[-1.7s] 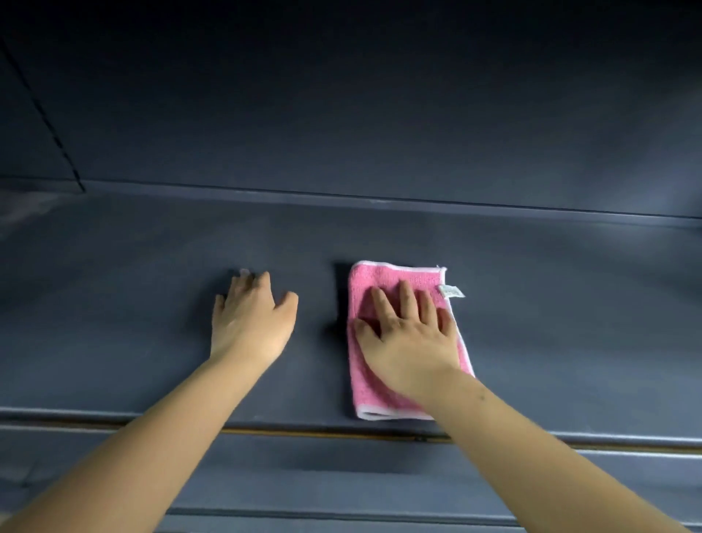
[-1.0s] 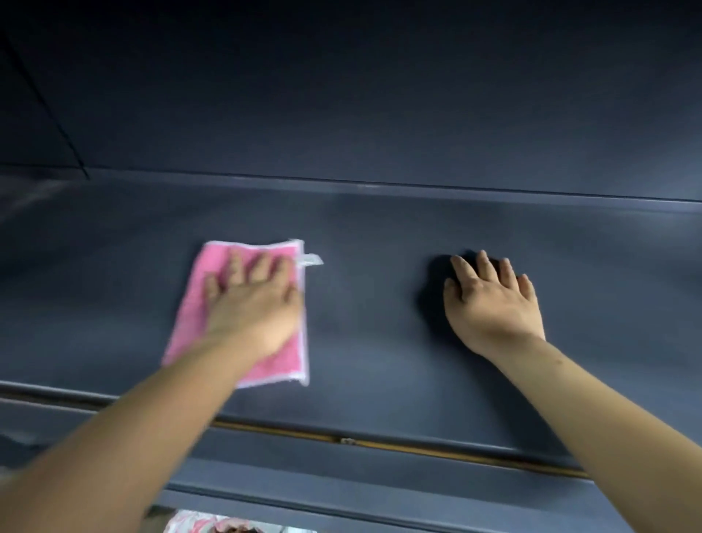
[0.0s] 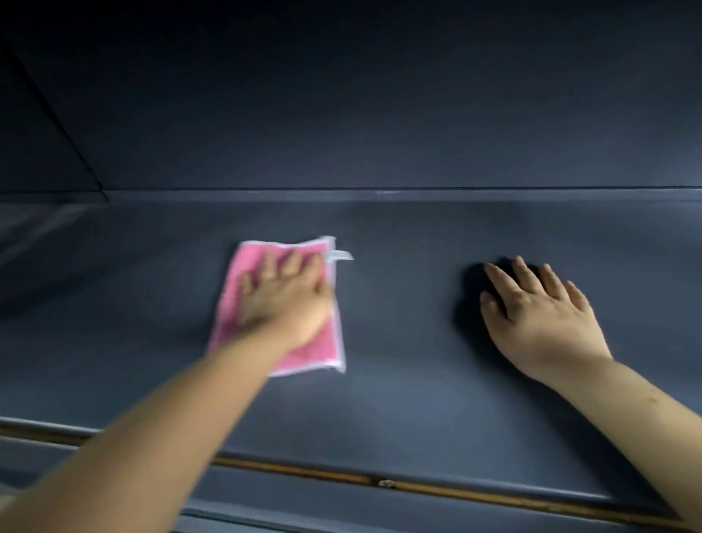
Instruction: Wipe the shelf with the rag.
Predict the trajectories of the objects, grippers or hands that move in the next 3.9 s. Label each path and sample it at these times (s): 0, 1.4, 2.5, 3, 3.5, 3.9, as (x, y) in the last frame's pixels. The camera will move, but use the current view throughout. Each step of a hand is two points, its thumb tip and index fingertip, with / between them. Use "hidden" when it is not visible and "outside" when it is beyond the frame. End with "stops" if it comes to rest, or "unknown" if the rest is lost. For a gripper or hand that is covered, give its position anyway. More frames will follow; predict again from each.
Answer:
pink rag with white trim: (282, 306) (287, 234) (254, 378) (89, 342) outside outside
left hand: (321, 272)/(316, 245) (318, 214)/(321, 199) (285, 342)/(293, 294) (127, 304)/(136, 266) (23, 322)/(41, 281) (5, 296)/(19, 266)
right hand: (484, 288)/(485, 250) (384, 256)/(397, 238) (349, 260)/(367, 249) (344, 259)/(362, 245) (283, 253)/(326, 262) (175, 261)/(208, 243)

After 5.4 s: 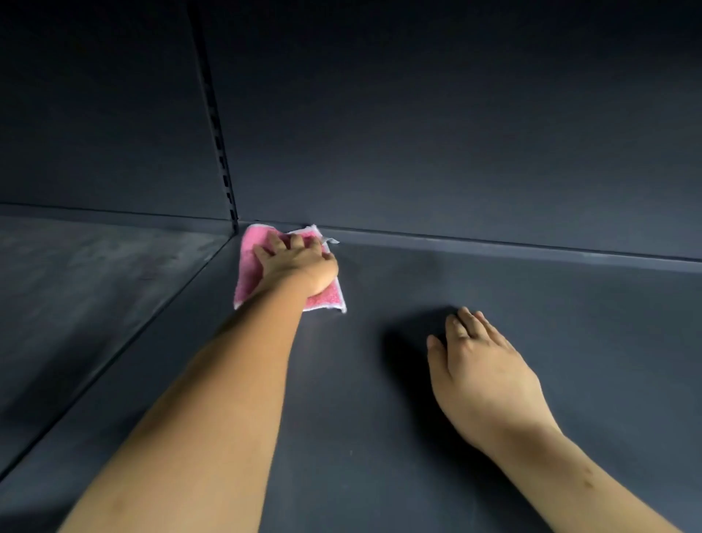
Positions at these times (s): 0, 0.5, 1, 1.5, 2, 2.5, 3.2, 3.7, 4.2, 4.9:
pink rag with white trim: (287, 268) (284, 339) (278, 484) outside outside outside outside outside outside outside
right hand: (432, 327)/(442, 296) (487, 326)/(489, 277) (390, 475)/(372, 366) (393, 447)/(387, 367) (395, 450)/(388, 369) outside/(522, 440) outside outside outside outside

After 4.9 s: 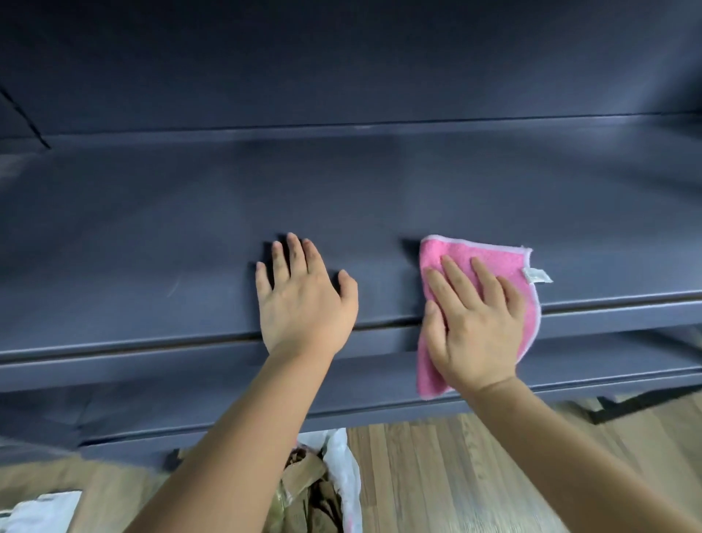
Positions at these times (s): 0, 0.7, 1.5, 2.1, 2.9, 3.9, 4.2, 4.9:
pink rag with white trim: (478, 310) (492, 315) outside outside outside outside outside outside
left hand: (335, 267)/(300, 230) (325, 268)/(297, 236) (604, 240)/(554, 208) (615, 235)/(564, 201) (627, 243)/(543, 211) outside outside outside
right hand: (431, 295)/(428, 274) (455, 315)/(432, 289) outside/(690, 258) outside outside outside outside outside

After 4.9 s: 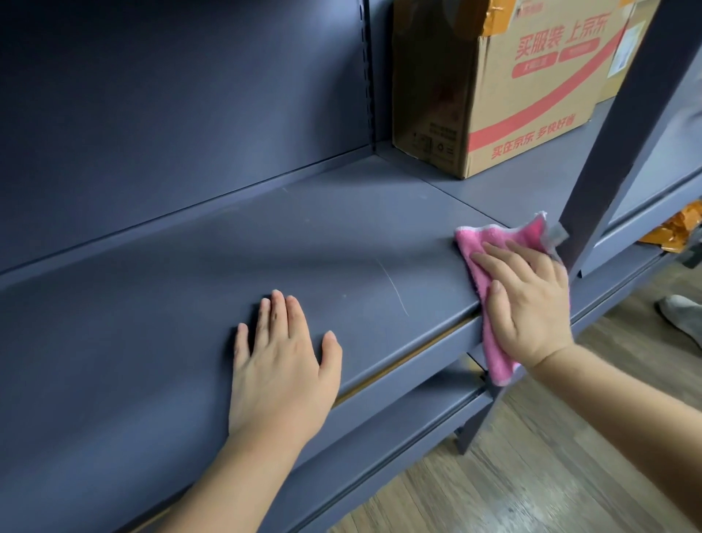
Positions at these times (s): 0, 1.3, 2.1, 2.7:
pink rag with white trim: (513, 288) (442, 419) hidden outside
left hand: (323, 340)/(286, 279) (94, 437)/(176, 293) unknown
right hand: (490, 275)/(476, 257) (344, 344)/(371, 380) unknown

